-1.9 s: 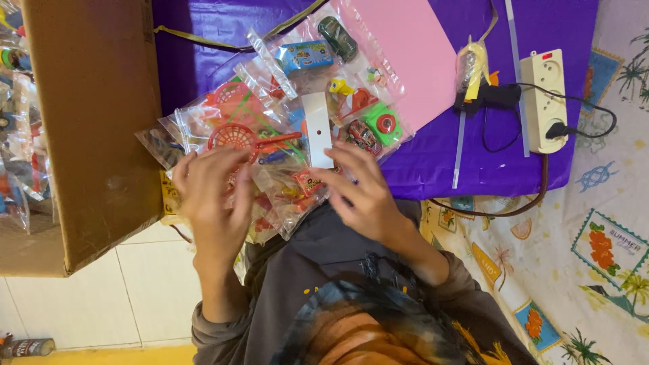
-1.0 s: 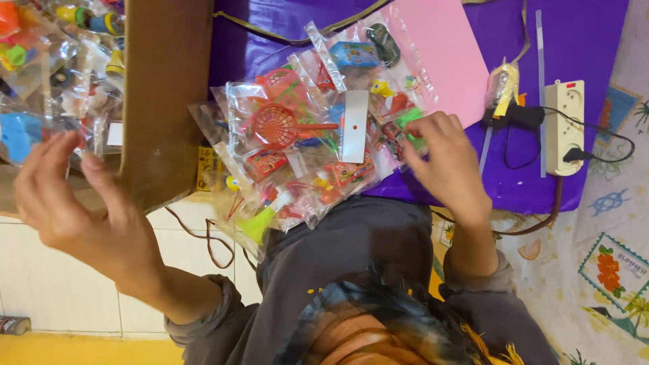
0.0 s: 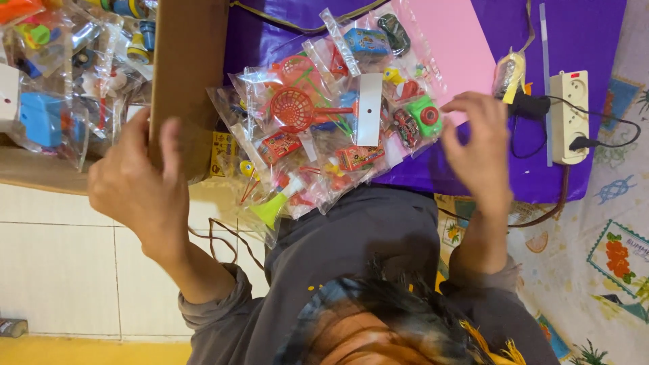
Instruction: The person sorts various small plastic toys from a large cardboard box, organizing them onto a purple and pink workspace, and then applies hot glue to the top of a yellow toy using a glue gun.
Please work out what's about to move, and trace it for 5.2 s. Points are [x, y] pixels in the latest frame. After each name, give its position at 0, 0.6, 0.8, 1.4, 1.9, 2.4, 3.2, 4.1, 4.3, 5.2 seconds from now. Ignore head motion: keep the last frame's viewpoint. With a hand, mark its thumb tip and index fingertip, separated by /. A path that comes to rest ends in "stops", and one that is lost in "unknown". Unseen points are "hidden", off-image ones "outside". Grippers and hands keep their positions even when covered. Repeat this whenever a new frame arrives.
clear packet with yellow and blue toy pieces: [141, 42] [141, 42] [141, 42] [141, 42] [120, 41] outside [448, 127] [471, 132] [470, 129] hidden
left hand: [168, 120]/[144, 113] [171, 137]/[144, 121] [158, 145]/[138, 123] [153, 154]/[132, 125] [155, 144]/[138, 115] [167, 140]/[131, 117] [434, 162]/[416, 122] [481, 154]/[496, 141] [495, 164]/[504, 146] [475, 101]/[479, 85]
right hand: [449, 124]/[446, 111] [396, 57]/[381, 43] [297, 59]/[278, 47] [137, 87]/[154, 87] [133, 82]/[143, 67] [173, 1]/outside [470, 131]/[474, 110] [522, 134]/[480, 122] [490, 129]/[476, 116] [469, 96]/[474, 84]

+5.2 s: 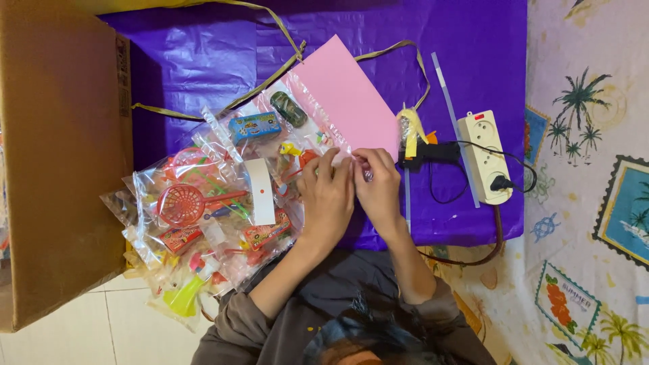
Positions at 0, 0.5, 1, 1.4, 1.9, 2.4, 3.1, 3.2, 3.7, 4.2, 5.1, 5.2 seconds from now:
hot glue gun wrapped in yellow tape: [413, 141] [413, 141] [413, 141] [413, 141] [409, 139] [429, 151] [406, 142] [404, 145] [393, 137] [389, 149] [380, 199] [381, 204]
clear packet with yellow and blue toy pieces: hidden hidden hidden hidden [359, 174] [357, 173] hidden hidden hidden [355, 161] stops
left hand: [350, 173]/[350, 158] [351, 168]/[352, 157] [347, 162]/[347, 148] [353, 157]/[350, 144] [351, 164]/[348, 149] [352, 162]/[347, 151] [352, 163]/[348, 158] [351, 163]/[348, 159] [353, 162]/[350, 152] [364, 162]/[356, 145] [381, 209]/[365, 186] [380, 215]/[367, 193]
right hand: [354, 163]/[352, 154] [353, 158]/[350, 154] [359, 159]/[354, 152] [361, 158]/[355, 153] [432, 166]/[422, 132] [426, 162]/[428, 143] [408, 165]/[407, 164] [404, 162]/[403, 159] [403, 160]/[399, 128] [413, 163]/[395, 129] [389, 205]/[386, 184] [387, 212]/[385, 192]

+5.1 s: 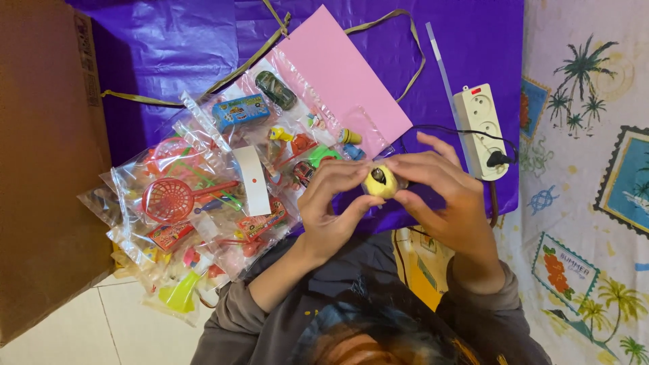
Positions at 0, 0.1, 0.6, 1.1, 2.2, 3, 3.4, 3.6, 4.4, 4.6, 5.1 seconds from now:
hot glue gun wrapped in yellow tape: [381, 182] [382, 187] [386, 192] [329, 183] [188, 152] [84, 98] outside [212, 27] [163, 19] [157, 12] [210, 61]
left hand: [384, 194]/[367, 170] [384, 200]/[370, 177] [387, 205]/[376, 185] [328, 187]/[311, 165] [127, 248]/[94, 149] outside [121, 115]/outside [107, 121]/outside [169, 111]/[51, 73] [93, 140]/[47, 56] [110, 91]/[81, 5]
right hand: [394, 189]/[390, 167] [391, 197]/[389, 175] [396, 199]/[391, 182] [336, 200]/[329, 168] [208, 213]/[161, 166] [136, 226]/[126, 52] [213, 99]/outside [197, 119]/[234, 40] [157, 94]/[163, 27] [147, 97]/[155, 8] [202, 130]/[208, 67]

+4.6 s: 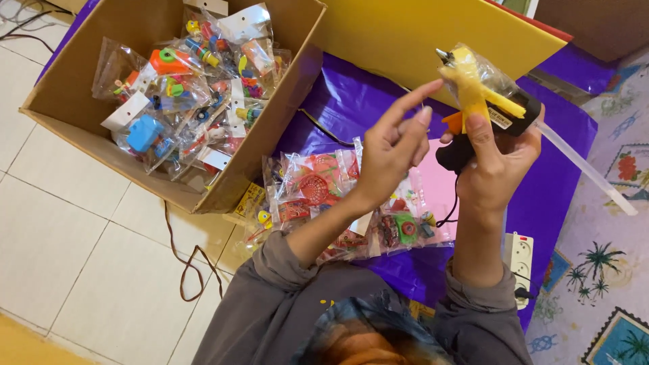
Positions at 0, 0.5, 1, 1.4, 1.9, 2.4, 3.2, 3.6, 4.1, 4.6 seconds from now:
hot glue gun wrapped in yellow tape: [485, 94] [465, 119] [479, 118] [479, 128] [474, 125] [466, 124] [458, 127] [443, 137] [442, 140] [431, 151]
left hand: [425, 117]/[435, 85] [414, 106]/[433, 76] [424, 128]/[433, 107] [414, 132]/[437, 98] [423, 123]/[440, 96] [423, 130]/[430, 95] [410, 150]/[415, 114] [419, 146]/[415, 120] [426, 147]/[415, 123] [442, 165]/[407, 140]
right hand: [474, 115]/[495, 94] [462, 139]/[476, 120] [468, 134]/[497, 126] [465, 144]/[501, 134] [462, 140]/[494, 138] [459, 135]/[487, 125] [441, 145]/[470, 119] [425, 163]/[458, 134] [422, 164]/[442, 135] [428, 170]/[426, 134]

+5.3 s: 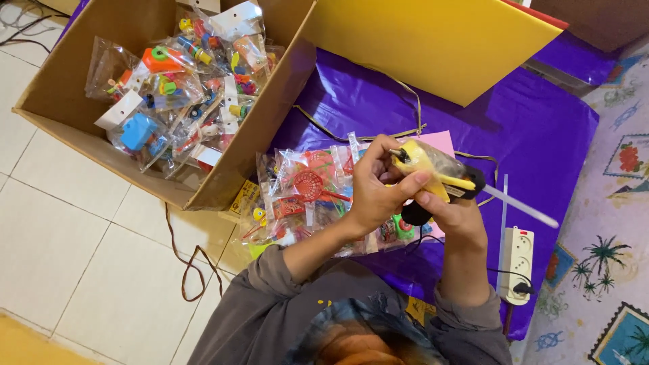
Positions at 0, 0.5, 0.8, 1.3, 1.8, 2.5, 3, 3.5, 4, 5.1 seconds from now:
hot glue gun wrapped in yellow tape: [434, 170] [445, 156] [443, 160] [434, 162] [435, 162] [461, 141] [424, 147] [376, 155] [352, 140] [382, 160]
left hand: [425, 172]/[406, 153] [414, 152]/[414, 150] [414, 157]/[418, 151] [404, 154]/[413, 145] [403, 159]/[413, 145] [392, 169]/[411, 149] [387, 162]/[379, 135] [360, 149]/[358, 150] [341, 134]/[340, 128] [400, 177]/[389, 139]
right hand: [416, 198]/[422, 174] [418, 170]/[430, 156] [419, 171]/[433, 160] [411, 172]/[425, 159] [412, 171]/[426, 159] [445, 158]/[428, 157] [402, 167]/[399, 173] [360, 185]/[358, 171] [393, 174]/[387, 163] [385, 180]/[395, 152]

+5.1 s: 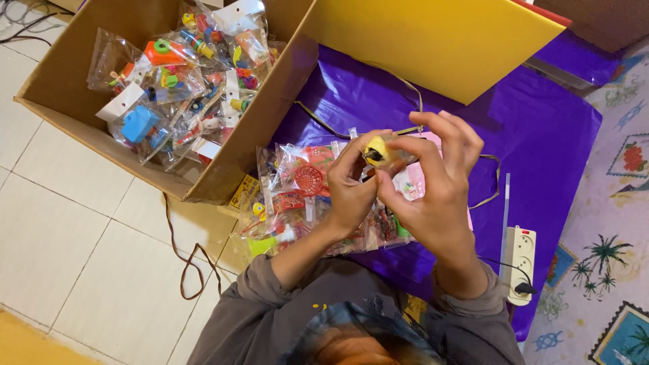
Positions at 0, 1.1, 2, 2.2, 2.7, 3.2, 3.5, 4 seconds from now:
hot glue gun wrapped in yellow tape: [379, 154] [369, 152] [384, 152] [385, 153] [382, 130] [363, 123] [352, 122] [346, 135]
left hand: [398, 171]/[387, 133] [382, 165]/[377, 130] [377, 167]/[369, 143] [375, 166]/[368, 146] [355, 141]/[344, 128] [327, 133]/[317, 125] [316, 136]/[307, 128] [299, 146]/[296, 122]
right hand: [381, 174]/[392, 145] [371, 159]/[371, 148] [383, 154]/[380, 150] [385, 152]/[381, 147] [399, 166]/[391, 137] [404, 160]/[397, 130] [405, 159]/[412, 130] [365, 190]/[369, 170]

